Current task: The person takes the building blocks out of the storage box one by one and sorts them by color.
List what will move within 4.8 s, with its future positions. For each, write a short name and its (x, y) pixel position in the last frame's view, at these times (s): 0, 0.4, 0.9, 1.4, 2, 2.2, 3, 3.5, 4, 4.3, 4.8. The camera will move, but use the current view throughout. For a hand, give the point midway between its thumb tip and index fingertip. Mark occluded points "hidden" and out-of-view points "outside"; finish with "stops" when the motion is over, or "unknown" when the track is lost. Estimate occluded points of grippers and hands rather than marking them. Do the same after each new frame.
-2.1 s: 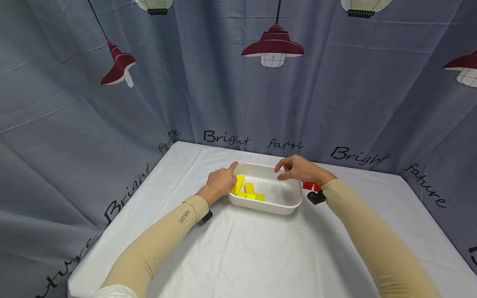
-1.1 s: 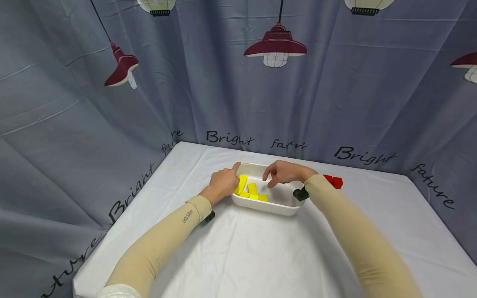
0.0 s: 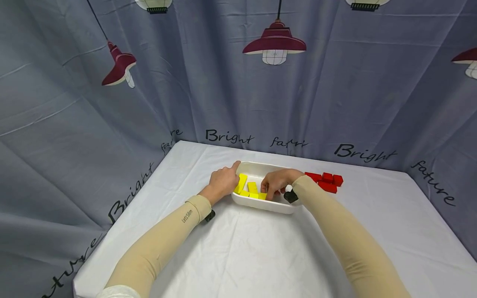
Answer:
yellow cube block: (262, 196) (263, 196) (264, 194) (269, 187) (282, 180) (287, 179) (307, 179) (315, 184) (313, 192) (311, 195) (310, 195)
right hand: (272, 199) (272, 199) (273, 194) (279, 188) (291, 181) (297, 181) (316, 181) (324, 186) (322, 193) (320, 196) (317, 197)

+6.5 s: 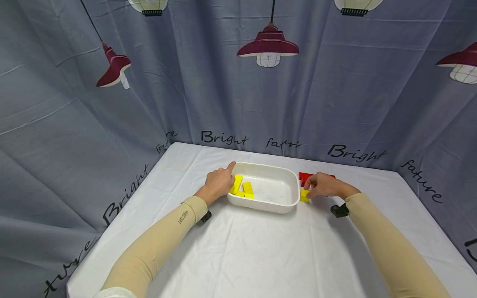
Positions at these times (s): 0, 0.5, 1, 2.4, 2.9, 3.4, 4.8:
right hand: (312, 194) (313, 194) (306, 184) (273, 179) (263, 182) (255, 185) (262, 186)

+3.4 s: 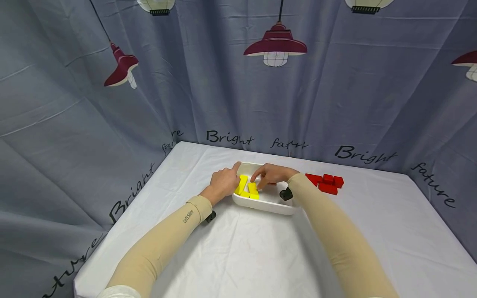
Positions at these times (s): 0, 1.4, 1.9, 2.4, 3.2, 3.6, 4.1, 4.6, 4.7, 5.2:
long yellow block: (253, 188) (255, 188) (256, 188) (256, 188) (258, 185) (263, 182) (279, 181) (295, 183) (299, 184) (313, 187)
right hand: (261, 186) (267, 186) (266, 187) (267, 188) (270, 185) (276, 182) (291, 183) (308, 186) (312, 187) (328, 191)

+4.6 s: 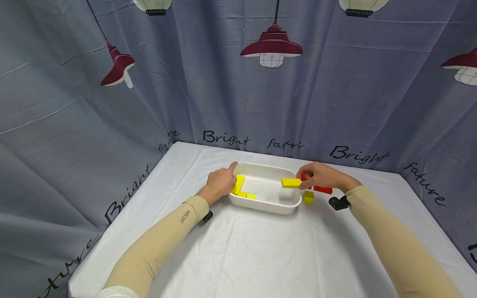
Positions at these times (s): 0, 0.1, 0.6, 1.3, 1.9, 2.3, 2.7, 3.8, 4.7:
long yellow block: (291, 183) (295, 183) (309, 186) (325, 193) (326, 200) stops
right hand: (304, 185) (308, 186) (323, 190) (336, 196) (337, 202) (335, 204) (334, 204) (327, 194) (305, 186)

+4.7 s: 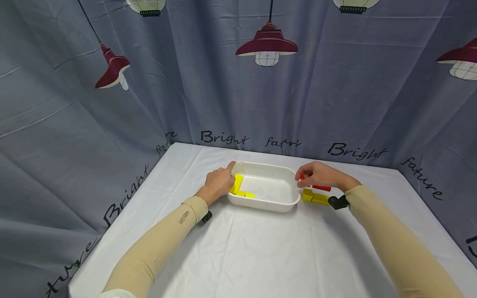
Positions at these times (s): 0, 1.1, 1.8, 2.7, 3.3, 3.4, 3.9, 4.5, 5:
yellow cube block: (250, 195) (250, 195) (250, 195) (251, 193) (252, 191) (253, 190) (252, 190) (254, 189) (259, 186)
right hand: (303, 184) (272, 186) (260, 192) (260, 190) (260, 185) (260, 184) (260, 189) (261, 188) (267, 185)

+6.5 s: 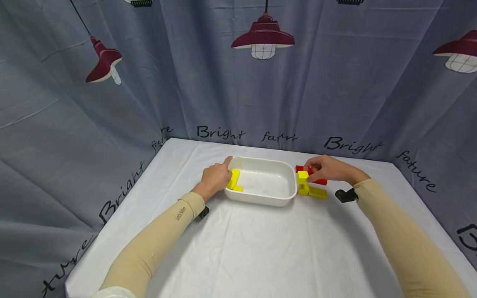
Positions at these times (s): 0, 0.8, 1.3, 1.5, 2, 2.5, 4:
yellow cube block: (303, 177) (328, 184) (335, 190) (335, 192) (334, 193) (334, 195) hidden
right hand: (312, 178) (337, 183) (342, 189) (343, 192) (341, 192) (332, 183) (275, 178)

